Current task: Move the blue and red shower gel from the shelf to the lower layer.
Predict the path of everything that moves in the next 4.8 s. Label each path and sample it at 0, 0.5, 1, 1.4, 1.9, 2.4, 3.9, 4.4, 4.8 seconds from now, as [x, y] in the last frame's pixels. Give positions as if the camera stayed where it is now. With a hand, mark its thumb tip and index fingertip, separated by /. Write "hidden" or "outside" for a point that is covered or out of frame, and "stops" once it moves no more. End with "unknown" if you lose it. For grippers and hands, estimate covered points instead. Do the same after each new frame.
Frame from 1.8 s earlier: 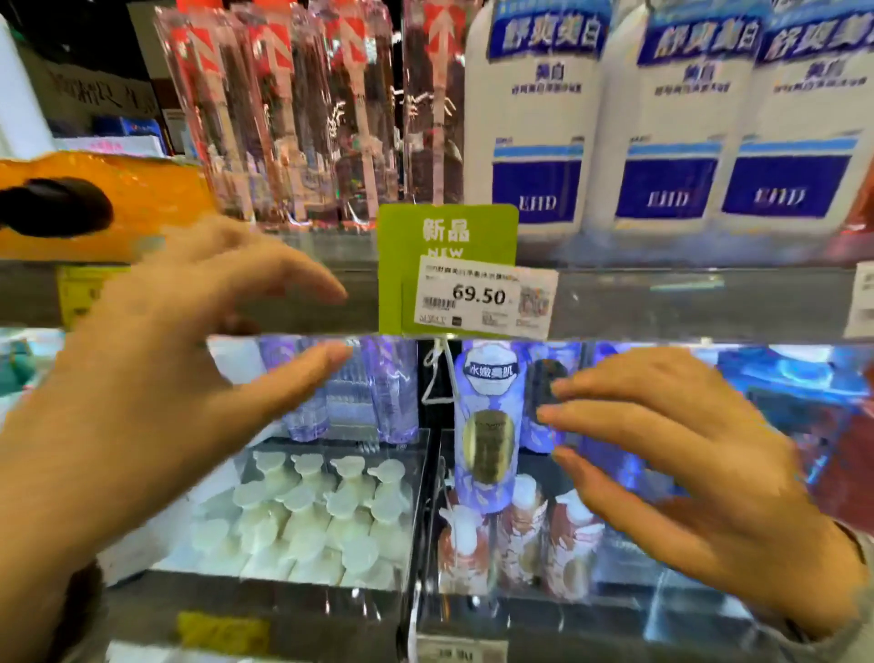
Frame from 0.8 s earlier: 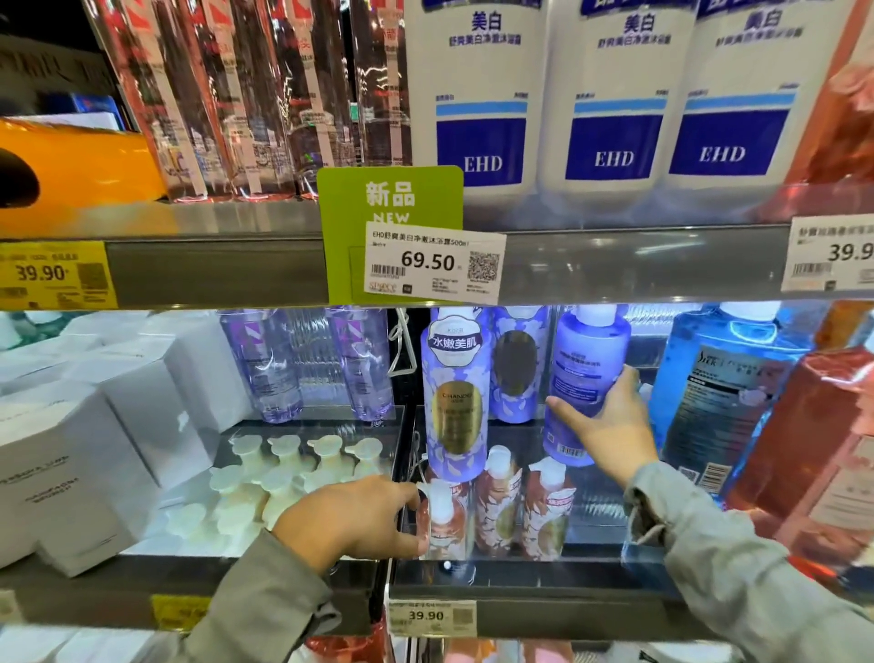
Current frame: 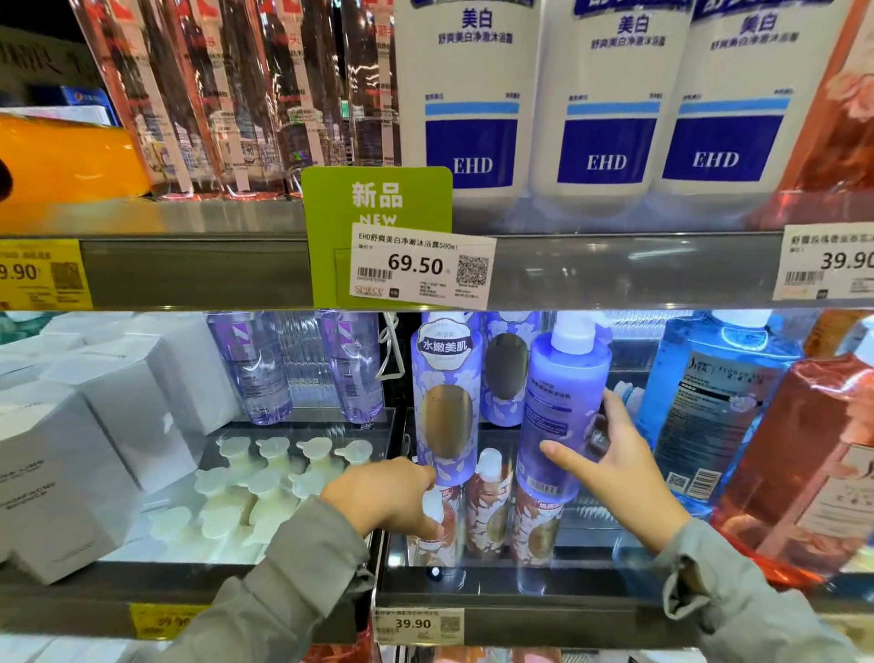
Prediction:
purple floral pump bottle with gold label: [561, 407] [562, 412] [551, 414] [546, 412] [537, 402] [524, 390] stops
left hand: [443, 527]/[430, 478] [435, 531]/[430, 477] [440, 518]/[433, 477] [441, 484]/[423, 474] [463, 458]/[419, 430] [465, 446]/[422, 423] [623, 528]/[593, 503] [696, 487]/[654, 454] [719, 491]/[645, 409]
right hand: [543, 448]/[566, 390] [543, 460]/[571, 392] [529, 471]/[570, 397] [515, 461]/[559, 407] [510, 465]/[550, 406] [503, 449]/[539, 392] [672, 512]/[704, 475] [870, 493]/outside [820, 520]/outside

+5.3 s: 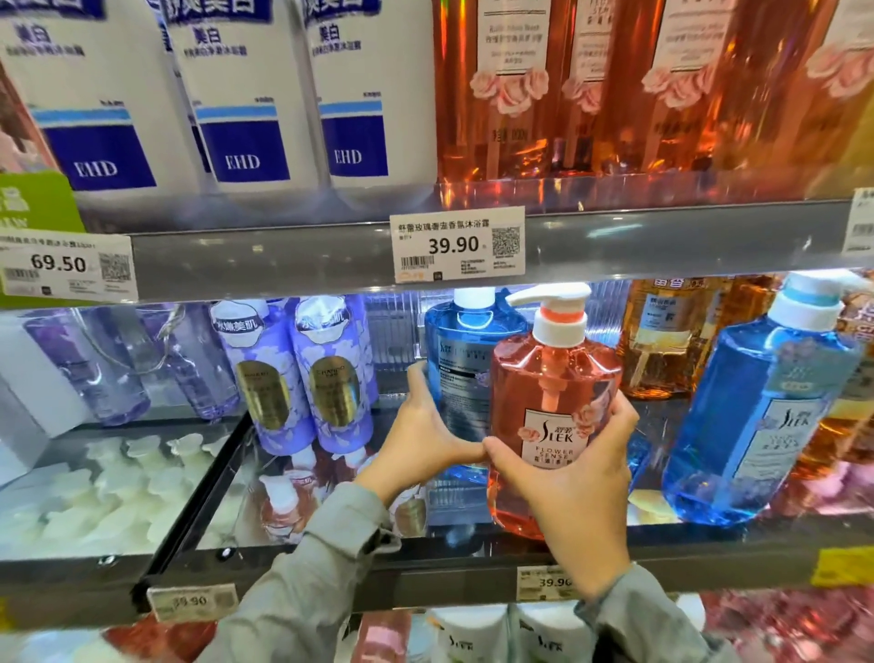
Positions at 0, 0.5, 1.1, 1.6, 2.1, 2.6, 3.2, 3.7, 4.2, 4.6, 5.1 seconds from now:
blue SLEK shower gel bottle: [467, 383] [456, 393] [437, 403] [427, 421] [417, 429] [403, 442] [374, 173] [348, 77] [353, 120] [370, 154] [391, 207]
red SLEK shower gel bottle: [553, 427] [554, 431] [548, 423] [550, 425] [554, 431] [577, 448] [786, 42] outside outside outside [511, 75]
left hand: [501, 451]/[444, 366] [496, 447]/[436, 391] [452, 458]/[437, 377] [488, 473]/[390, 394] [475, 469]/[395, 399] [484, 485]/[370, 403] [522, 271]/[369, 163] [446, 78]/[327, 30] [462, 119]/[338, 82] [470, 169]/[352, 135] [511, 264]/[366, 181]
right hand: [483, 455]/[582, 380] [486, 459]/[581, 387] [489, 453]/[570, 376] [490, 459]/[574, 380] [494, 474]/[578, 386] [497, 518]/[602, 392] [709, 25]/outside outside outside outside [550, 127]/[580, 51]

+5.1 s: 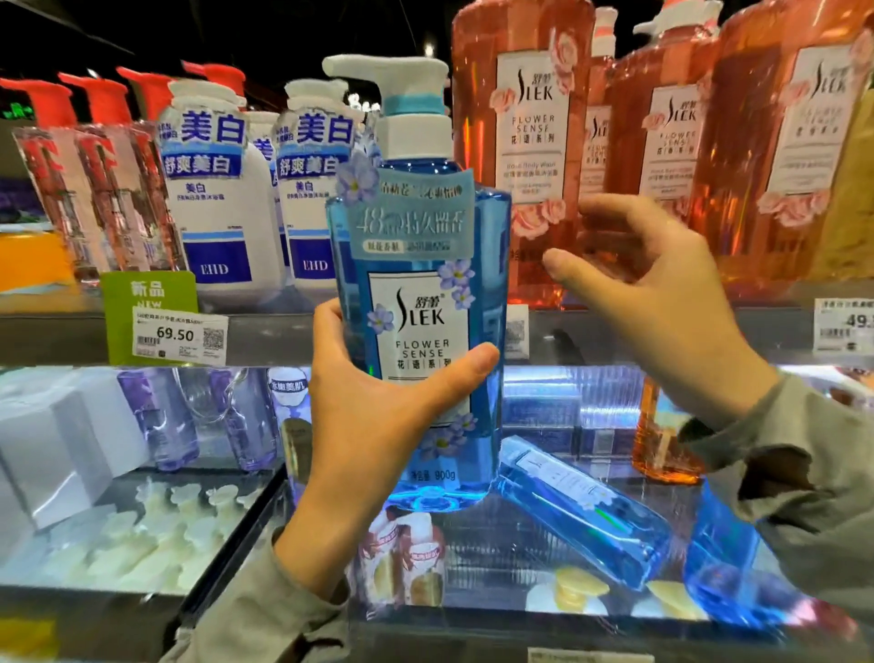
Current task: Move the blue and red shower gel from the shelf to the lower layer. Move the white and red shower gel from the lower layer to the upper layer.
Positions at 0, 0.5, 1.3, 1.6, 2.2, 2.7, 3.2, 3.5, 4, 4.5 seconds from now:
blue SLEK shower gel bottle: [421, 314] [441, 459] [458, 496] [446, 479] [435, 467] stops
blue SLEK shower gel bottle: [580, 510] [580, 510] [580, 510] [580, 510] [550, 484] [561, 472] [537, 446] [529, 431] [546, 432] [547, 435]
left hand: [503, 359]/[405, 293] [504, 509]/[416, 432] [516, 537]/[438, 471] [495, 511]/[431, 459] [471, 499]/[415, 447] stops
right hand: [543, 254]/[567, 201] [567, 455]/[567, 440] [548, 504]/[548, 481] [529, 506]/[538, 465] [527, 532]/[550, 454] [546, 504]/[573, 426] [531, 475]/[565, 410] [533, 479]/[560, 420] [539, 481]/[574, 434] [523, 486]/[588, 444]

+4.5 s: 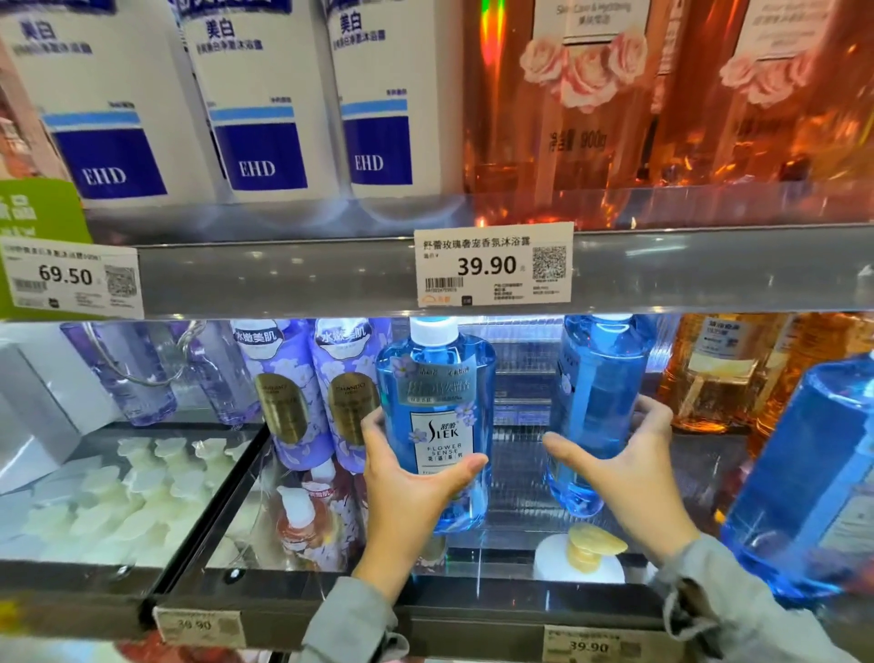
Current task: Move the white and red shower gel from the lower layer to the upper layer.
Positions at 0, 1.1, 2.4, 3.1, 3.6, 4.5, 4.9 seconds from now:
blue SLEK shower gel bottle: [437, 431] [436, 425] [558, 477] [561, 476] [565, 473] [533, 526] [533, 526]
blue SLEK shower gel bottle: [598, 406] [582, 405] [733, 492] [726, 487] [738, 488] hidden hidden
left hand: [480, 464]/[411, 403] [479, 461]/[417, 406] [644, 543]/[541, 453] [647, 544]/[541, 454] [612, 558]/[526, 457] outside outside
right hand: [542, 446]/[618, 395] [527, 446]/[617, 366] [645, 536]/[829, 467] [652, 526]/[821, 466] [707, 556]/[806, 484] outside outside

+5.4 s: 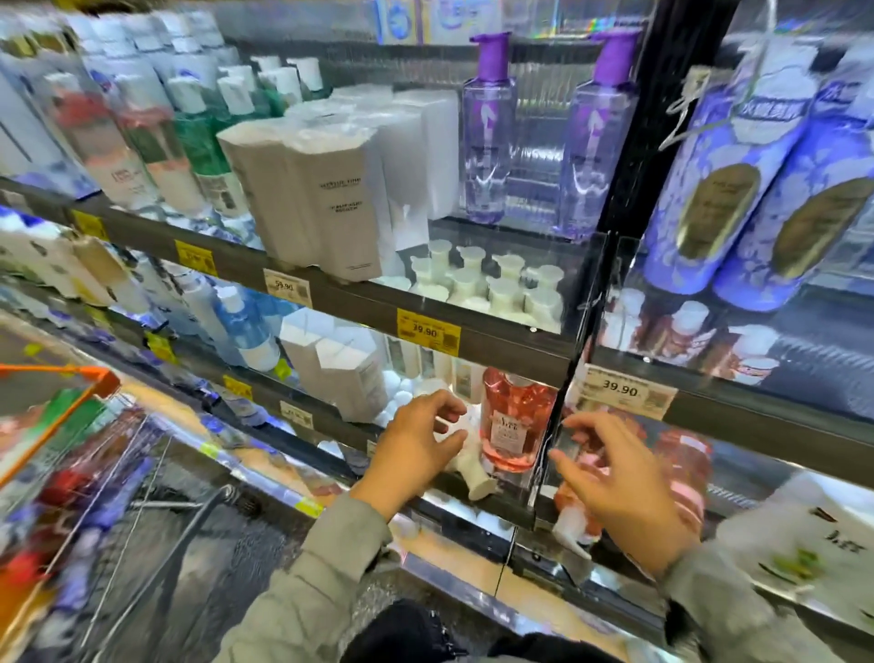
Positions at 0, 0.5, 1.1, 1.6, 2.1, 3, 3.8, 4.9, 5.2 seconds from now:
cream white pump bottle: [468, 458] [443, 422] [448, 435] [435, 437] [405, 403] [430, 209] [694, 138] hidden hidden
red SLEK shower gel bottle: [513, 421] [513, 421] [517, 423] [514, 431] [514, 446] [618, 322] outside outside hidden
left hand: [467, 433]/[466, 416] [424, 438]/[440, 407] [441, 438]/[476, 415] [432, 449]/[447, 416] [431, 446]/[413, 394] [474, 248]/[480, 200] [700, 219]/[691, 156] unknown
right hand: [544, 452]/[558, 426] [487, 427]/[508, 411] [483, 424]/[510, 407] [476, 450]/[514, 401] [467, 467]/[511, 413] [571, 274]/[689, 194] outside unknown

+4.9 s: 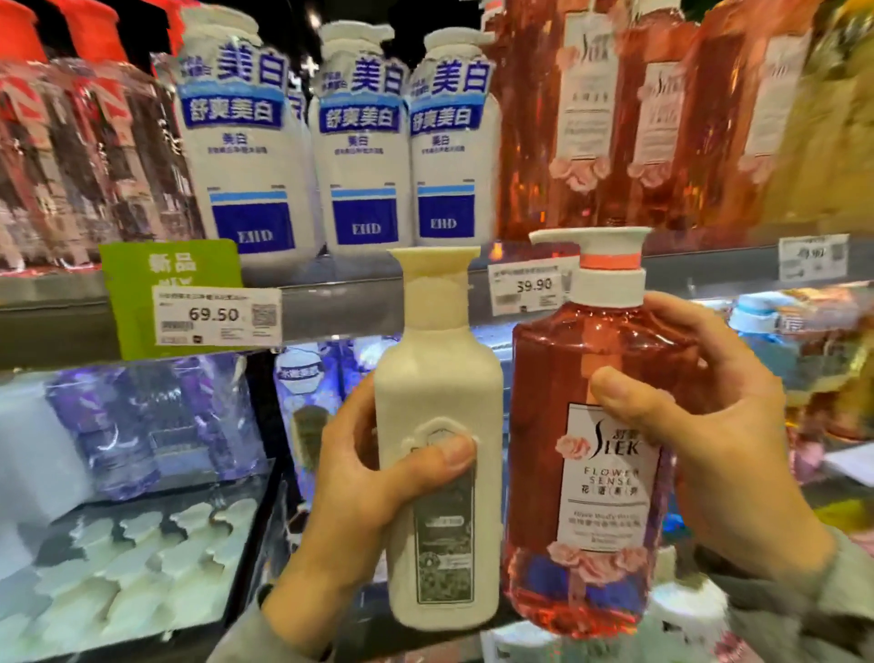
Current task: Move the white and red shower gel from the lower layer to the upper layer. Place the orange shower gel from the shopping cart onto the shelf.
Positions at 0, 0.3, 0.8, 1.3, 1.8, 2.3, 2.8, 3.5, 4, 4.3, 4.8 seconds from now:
cream white pump bottle: [440, 458] [619, 429] [718, 290] [655, 158] [638, 190] [635, 193] [627, 196] [636, 190] [638, 189] [647, 191] [673, 227]
red SLEK shower gel bottle: [598, 462] [822, 427] [818, 220] [735, 20] [676, 101] [673, 107] [678, 106] [667, 105] [673, 102] [675, 104] [738, 91]
left hand: [485, 491]/[454, 408] [682, 437]/[606, 380] [750, 275]/[712, 246] [727, 122]/[639, 126] [717, 131]/[603, 158] [712, 134]/[599, 157] [704, 141]/[587, 159] [710, 139]/[596, 157] [713, 138]/[599, 153] [733, 128]/[606, 150] [723, 198]/[650, 197]
right hand: [623, 392]/[625, 294] [845, 362]/[782, 267] outside/[854, 39] outside outside [709, 34]/outside [700, 103]/[730, 44] [633, 209]/[672, 129] [631, 199]/[657, 95] [643, 191]/[661, 105] [678, 215]/[674, 186]

